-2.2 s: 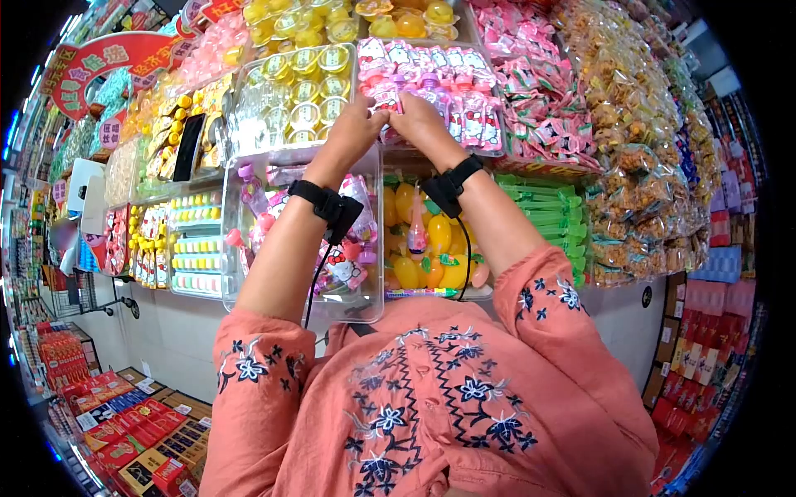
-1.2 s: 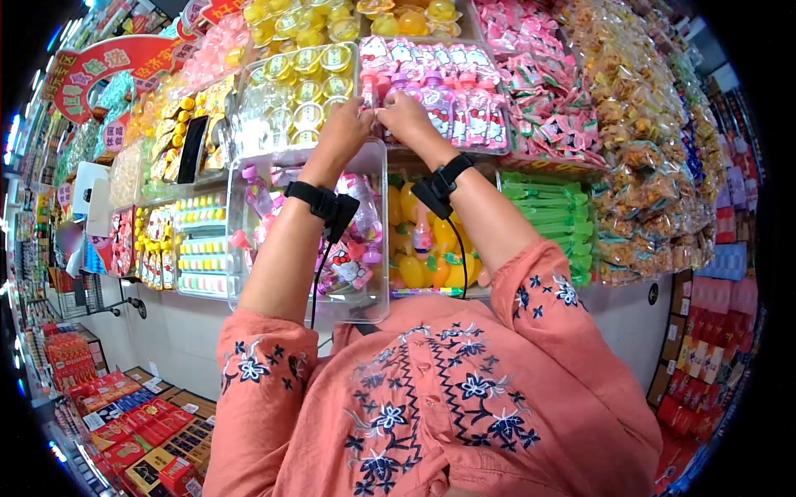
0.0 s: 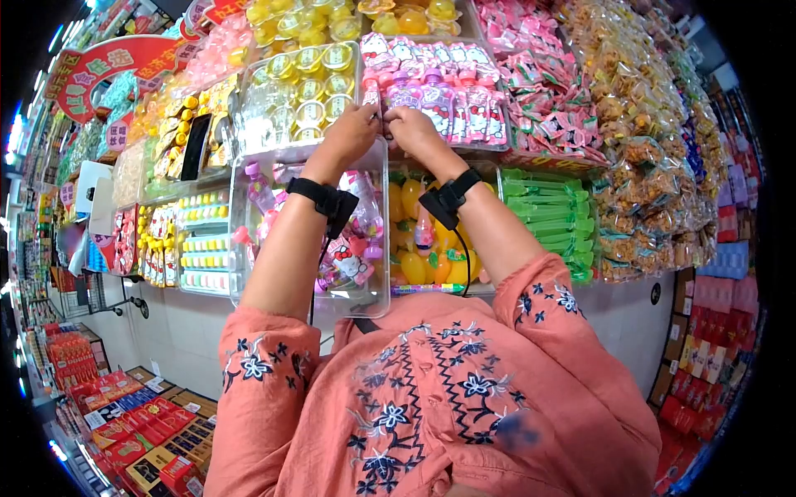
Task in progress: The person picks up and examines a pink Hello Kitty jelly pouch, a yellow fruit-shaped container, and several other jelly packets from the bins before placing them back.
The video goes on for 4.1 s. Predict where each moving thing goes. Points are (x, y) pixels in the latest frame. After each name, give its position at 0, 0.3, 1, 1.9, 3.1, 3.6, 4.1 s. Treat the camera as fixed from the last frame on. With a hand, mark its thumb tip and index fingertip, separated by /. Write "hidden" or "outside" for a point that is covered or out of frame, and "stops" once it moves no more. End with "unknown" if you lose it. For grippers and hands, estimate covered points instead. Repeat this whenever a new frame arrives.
pink Hello Kitty jelly pouch: hidden hidden (265, 254) (261, 255) (298, 244) (336, 226) (350, 222)
left hand: (377, 123)/(375, 108) (337, 97)/(324, 79) (234, 269)/(227, 258) (248, 261)/(240, 254) (278, 230)/(284, 223) (270, 212)/(306, 201) (310, 183)/(322, 180)
right hand: (392, 122)/(385, 121) (425, 105)/(416, 99) (344, 213)/(338, 209) (309, 240)/(307, 234) (304, 251)/(309, 238) (350, 211)/(332, 225) (369, 193)/(339, 210)

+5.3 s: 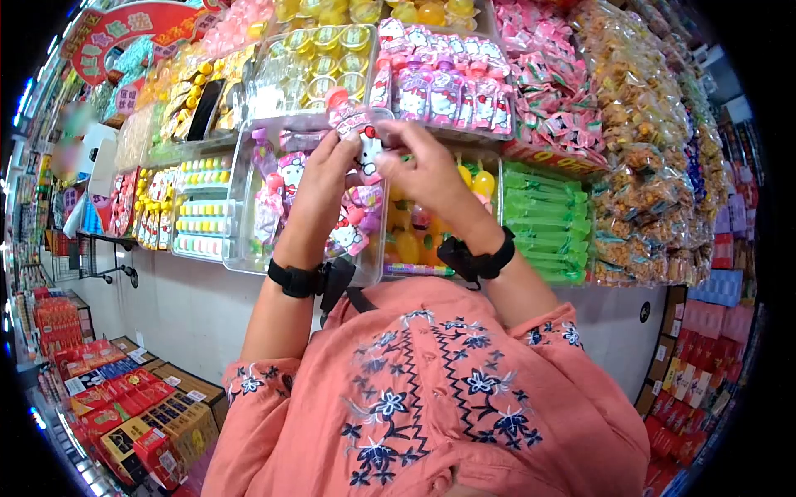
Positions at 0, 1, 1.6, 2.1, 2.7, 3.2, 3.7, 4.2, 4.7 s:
pink Hello Kitty jelly pouch: (362, 142) (410, 93) (398, 88) stops
left hand: (355, 135)/(366, 139) (349, 143)/(349, 134) (340, 148)/(341, 136) (339, 151)/(341, 141) (331, 153)/(334, 146) (331, 152)/(335, 145) (310, 167)/(313, 156) (333, 229)/(332, 220) (250, 209)/(248, 200)
right hand: (378, 163)/(383, 130) (417, 85)/(425, 84) (401, 88)/(412, 89) (405, 92)/(409, 94) (397, 74)/(407, 63) (404, 75)/(408, 55) (405, 76)/(414, 50) (413, 186)/(405, 185) (392, 196)/(384, 195)

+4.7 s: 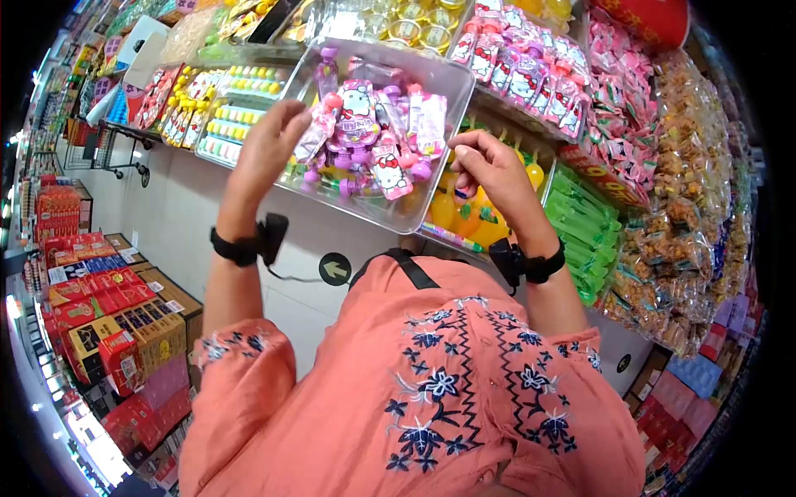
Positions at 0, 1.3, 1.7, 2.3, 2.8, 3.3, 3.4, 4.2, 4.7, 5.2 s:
pink Hello Kitty jelly pouch: (317, 129) (396, 105) (431, 115) (463, 151) (457, 144) (481, 122) (487, 117) (516, 139) (564, 158) (574, 167)
left hand: (306, 116)/(304, 108) (343, 54)/(360, 30) (420, 86)/(435, 90) (449, 99)/(469, 117) (442, 88)/(464, 105) (458, 102)/(470, 113) (467, 125)/(472, 130) (495, 98)/(482, 69) (558, 145)/(541, 156) (574, 180)/(565, 180)
right hand: (462, 148)/(452, 145) (433, 111)/(410, 113) (464, 128)/(463, 116) (488, 122)/(479, 133) (482, 130)/(473, 142) (508, 130)/(499, 132) (515, 127)/(507, 129) (546, 137)/(537, 142) (607, 139)/(586, 137) (606, 147)/(593, 142)

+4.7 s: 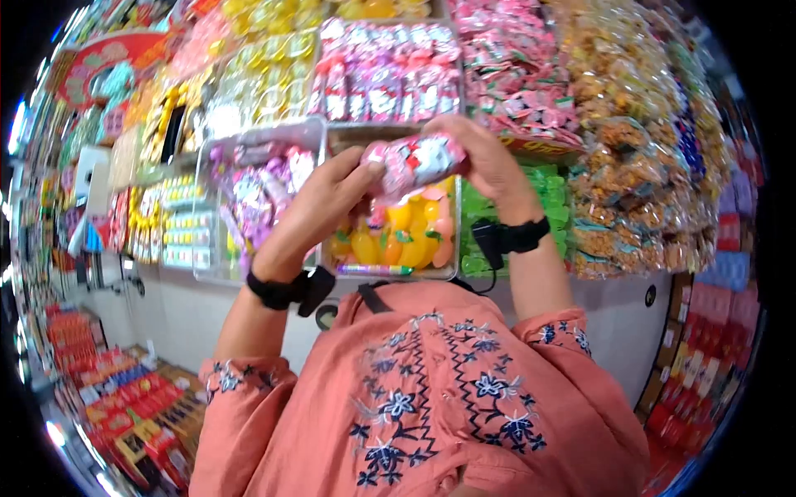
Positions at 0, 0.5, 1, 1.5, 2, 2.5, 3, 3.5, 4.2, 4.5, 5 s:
pink Hello Kitty jelly pouch: (413, 163) (436, 163) (465, 99) (479, 56) (451, 29) (446, 34) stops
left hand: (378, 164)/(376, 180) (424, 183)/(427, 183) (456, 123)/(461, 122) (460, 59)/(459, 64) (435, 33)/(432, 38) (429, 35)/(423, 39) (438, 40)/(431, 38) (453, 17)/(438, 16) (291, 202)/(299, 197) (234, 230)/(241, 226) (253, 232)/(241, 220)
right hand: (448, 118)/(429, 127) (463, 123)/(450, 124) (483, 98)/(469, 94) (488, 47)/(478, 49) (459, 31)/(458, 28) (459, 34)/(457, 25) (457, 41)/(460, 37) (478, 41)/(474, 40) (368, 157)/(361, 159) (322, 182)/(317, 184) (259, 213)/(258, 207)

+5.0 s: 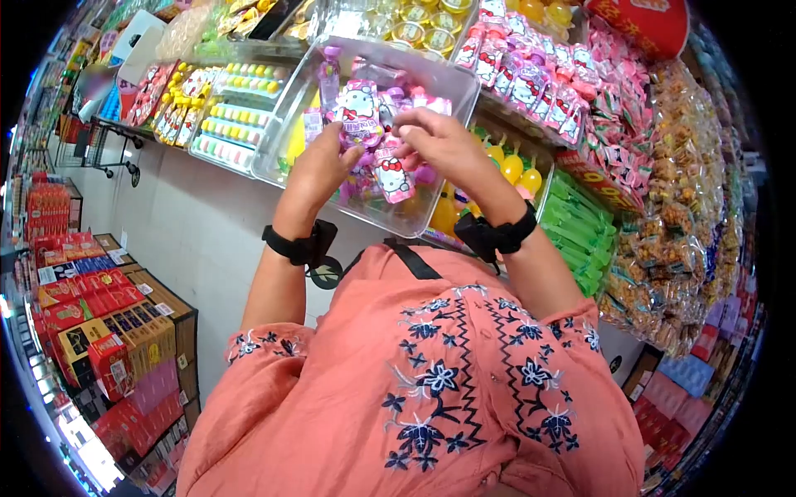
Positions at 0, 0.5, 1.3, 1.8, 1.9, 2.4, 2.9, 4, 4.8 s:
purple Hello Kitty jelly pouch: (359, 112) (358, 108) (337, 112) (377, 90) (385, 96) (392, 123) (396, 107) (467, 97) (564, 83)
left hand: (360, 149)/(343, 130) (354, 135)/(338, 119) (327, 121)/(338, 122) (363, 116)/(376, 105) (365, 114)/(381, 106) (354, 90)/(364, 101) (346, 86)/(360, 82) (436, 62)/(440, 73) (556, 41)/(549, 52)
right hand: (404, 131)/(393, 125) (368, 136)/(363, 134) (375, 122)/(363, 120) (402, 96)/(391, 102) (411, 102)/(401, 106) (416, 115)/(412, 129) (431, 92)/(411, 97) (521, 106)/(500, 111) (600, 113)/(591, 111)

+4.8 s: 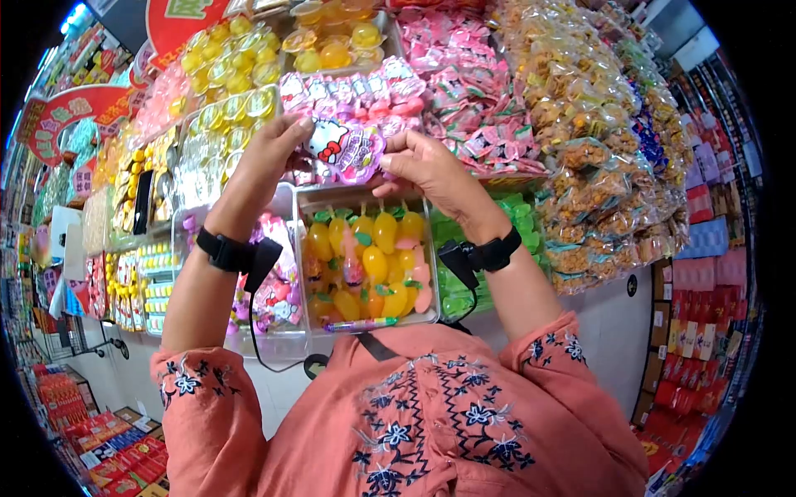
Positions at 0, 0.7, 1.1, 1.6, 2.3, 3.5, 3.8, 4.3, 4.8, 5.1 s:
purple Hello Kitty jelly pouch: (345, 148) (386, 71) (388, 76) (391, 77) (394, 78) (377, 89) stops
left hand: (307, 119)/(317, 128) (370, 51)/(374, 56) (375, 60)/(371, 56) (379, 69)/(371, 57) (382, 73)/(370, 57) (157, 265)/(161, 239) (209, 313)/(208, 301) (230, 314)/(231, 304) (221, 305)/(224, 294) (194, 292)/(208, 278)
right hand: (384, 158)/(381, 157) (402, 81)/(409, 80) (401, 89)/(409, 84) (403, 90)/(410, 90) (411, 88)/(414, 85) (341, 230)/(337, 226) (296, 270)/(294, 263) (256, 283)/(263, 276) (244, 261)/(251, 254) (237, 264)/(247, 270)

